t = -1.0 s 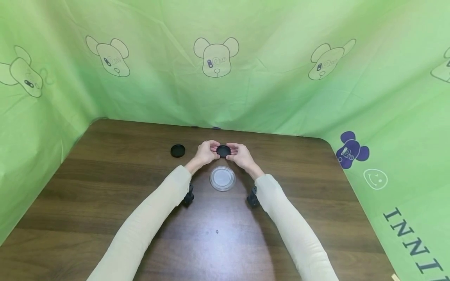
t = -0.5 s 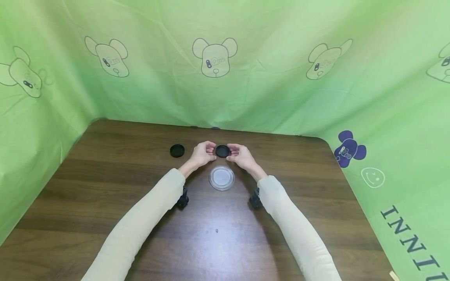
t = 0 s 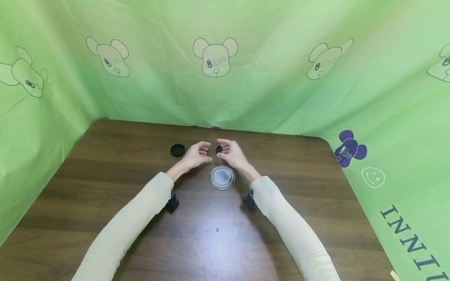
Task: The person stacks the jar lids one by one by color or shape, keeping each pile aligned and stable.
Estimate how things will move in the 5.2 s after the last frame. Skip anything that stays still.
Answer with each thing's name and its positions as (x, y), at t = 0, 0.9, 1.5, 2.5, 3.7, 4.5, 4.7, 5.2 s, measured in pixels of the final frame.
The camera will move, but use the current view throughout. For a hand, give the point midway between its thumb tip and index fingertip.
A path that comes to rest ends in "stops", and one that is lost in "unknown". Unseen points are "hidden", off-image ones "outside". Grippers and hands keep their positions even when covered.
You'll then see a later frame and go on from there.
black round jar lid: (178, 150) (178, 150) (178, 150) (179, 150) (188, 147) (201, 146) (204, 145) (214, 146)
left hand: (223, 152) (187, 138) (187, 145) (188, 150) (196, 147) (210, 146) (213, 145) (223, 146)
right hand: (230, 147) (201, 149) (197, 148) (194, 150) (203, 147) (215, 146) (218, 145) (228, 146)

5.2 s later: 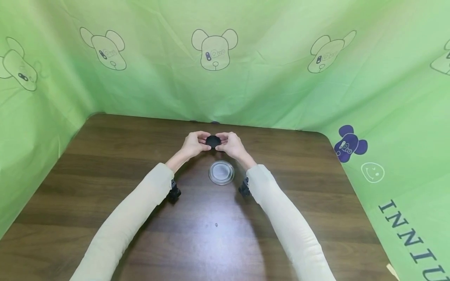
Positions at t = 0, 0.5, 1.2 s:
black round jar lid: (213, 141) (220, 141) (222, 143)
left hand: (222, 141) (230, 141) (232, 143)
right hand: (227, 141) (235, 142) (238, 143)

